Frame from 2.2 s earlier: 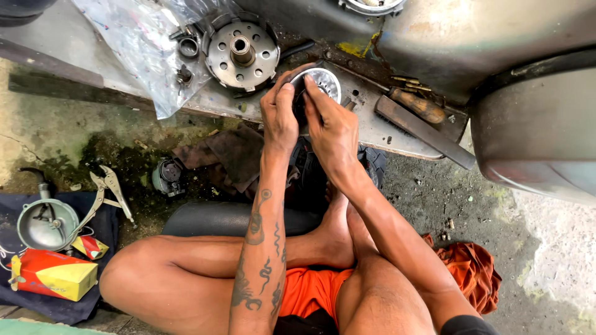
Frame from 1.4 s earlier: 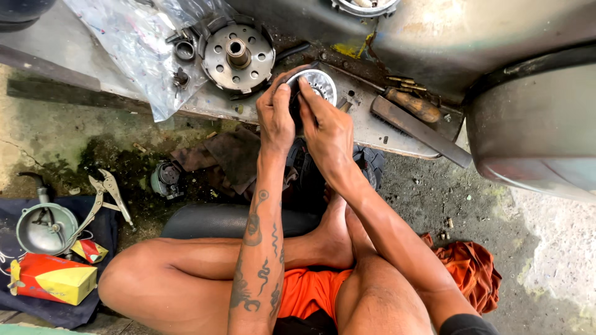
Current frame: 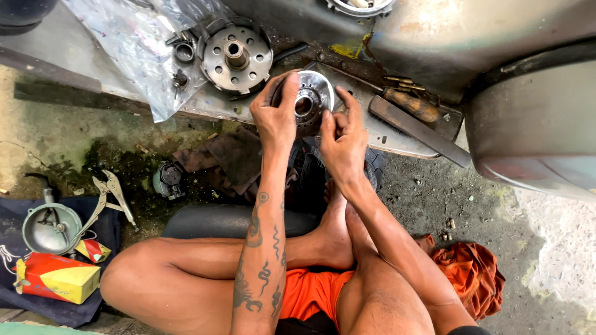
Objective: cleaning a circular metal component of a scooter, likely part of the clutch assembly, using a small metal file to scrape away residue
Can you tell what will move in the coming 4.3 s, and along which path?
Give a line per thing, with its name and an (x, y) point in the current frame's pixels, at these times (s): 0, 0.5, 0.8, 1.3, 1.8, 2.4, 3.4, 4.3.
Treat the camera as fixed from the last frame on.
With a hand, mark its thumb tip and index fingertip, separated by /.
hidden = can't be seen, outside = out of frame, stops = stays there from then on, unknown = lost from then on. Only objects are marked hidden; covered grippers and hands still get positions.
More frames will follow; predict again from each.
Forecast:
right hand: (333, 114)/(341, 88) (313, 109)/(310, 90) (311, 102)/(307, 85) (311, 99)/(306, 84) (310, 102)/(305, 86) (307, 98)/(303, 81) (318, 103)/(320, 83) (308, 99)/(301, 87)

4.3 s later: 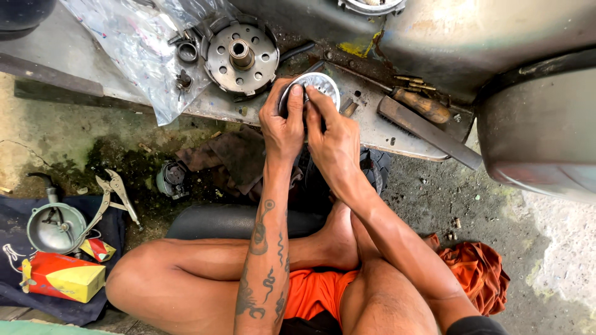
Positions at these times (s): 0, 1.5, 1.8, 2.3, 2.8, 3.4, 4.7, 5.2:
small thin metal file: hidden hidden hidden hidden (351, 89) (339, 90) (305, 104) (304, 103)
right hand: (314, 102)/(307, 90) (311, 105)/(306, 89) (314, 109)/(308, 96) (331, 87)/(328, 68) (353, 96)/(344, 89) (335, 98)/(328, 97) (310, 115)/(305, 93) (309, 114)/(306, 95)

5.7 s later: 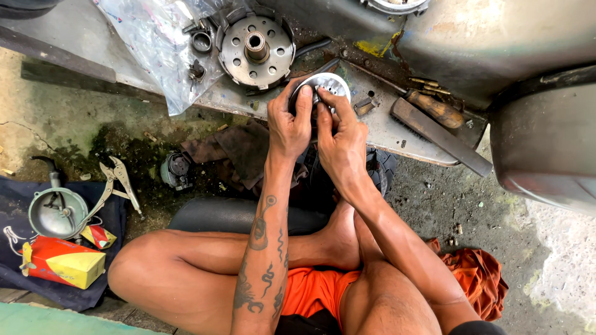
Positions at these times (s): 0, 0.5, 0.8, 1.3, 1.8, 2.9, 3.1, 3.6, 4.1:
small thin metal file: (325, 97) (329, 94) (331, 92) (328, 105) hidden (338, 98) (339, 100) hidden hidden
left hand: (302, 86)/(319, 83) (304, 88)/(319, 84) (302, 88)/(317, 83) (301, 89)/(319, 84) (302, 88)/(318, 83) (306, 88)/(318, 86) (314, 87)/(319, 86) stops
right hand: (325, 110)/(319, 100) (323, 111)/(319, 99) (329, 103)/(336, 87) (327, 109)/(321, 99) (324, 108)/(319, 101) (339, 110)/(341, 92) (343, 111)/(340, 95) (332, 103)/(328, 92) (332, 99)/(326, 94)

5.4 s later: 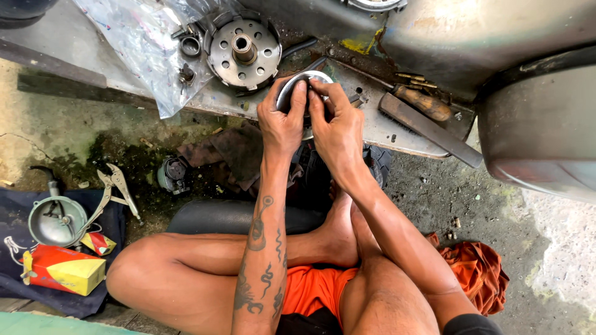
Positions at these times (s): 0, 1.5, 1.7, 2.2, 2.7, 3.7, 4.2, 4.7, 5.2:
small thin metal file: hidden hidden hidden (341, 88) (342, 86) (316, 98) (314, 95) (312, 93) (310, 90)
left hand: (300, 82)/(304, 81) (299, 84)/(303, 82) (299, 83)/(303, 81) (278, 83)/(298, 77) (316, 82)/(306, 80) (292, 84)/(302, 73) stops
right hand: (315, 95)/(312, 86) (321, 92)/(314, 84) (319, 98)/(312, 92) (339, 95)/(334, 89) (337, 91)/(332, 90) (317, 104)/(313, 93) (312, 97)/(307, 87) (315, 92)/(310, 80) (317, 100)/(314, 87)

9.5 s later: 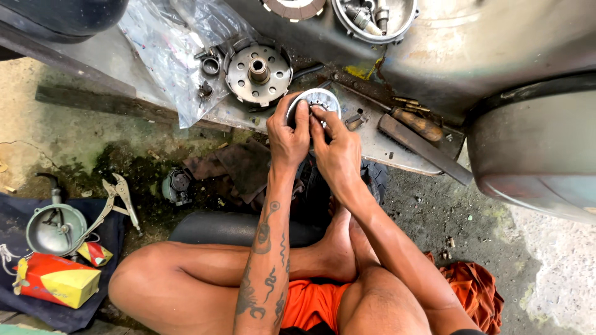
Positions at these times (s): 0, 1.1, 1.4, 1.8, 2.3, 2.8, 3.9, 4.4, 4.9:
small thin metal file: hidden hidden (319, 109) (322, 111) (324, 117) (325, 122) hidden hidden hidden
left hand: (301, 102)/(307, 95) (301, 103)/(306, 96) (300, 102)/(307, 96) (298, 102)/(306, 95) (300, 101)/(306, 94) (298, 101)/(309, 96) (299, 102)/(306, 96) (288, 106)/(309, 95) (290, 105)/(307, 96)
right hand: (313, 120)/(309, 109) (317, 114)/(313, 99) (316, 113)/(314, 96) (322, 115)/(318, 100) (317, 120)/(314, 106) (324, 127)/(319, 110) (316, 119)/(310, 105) (317, 123)/(311, 109) (312, 131)/(304, 116)

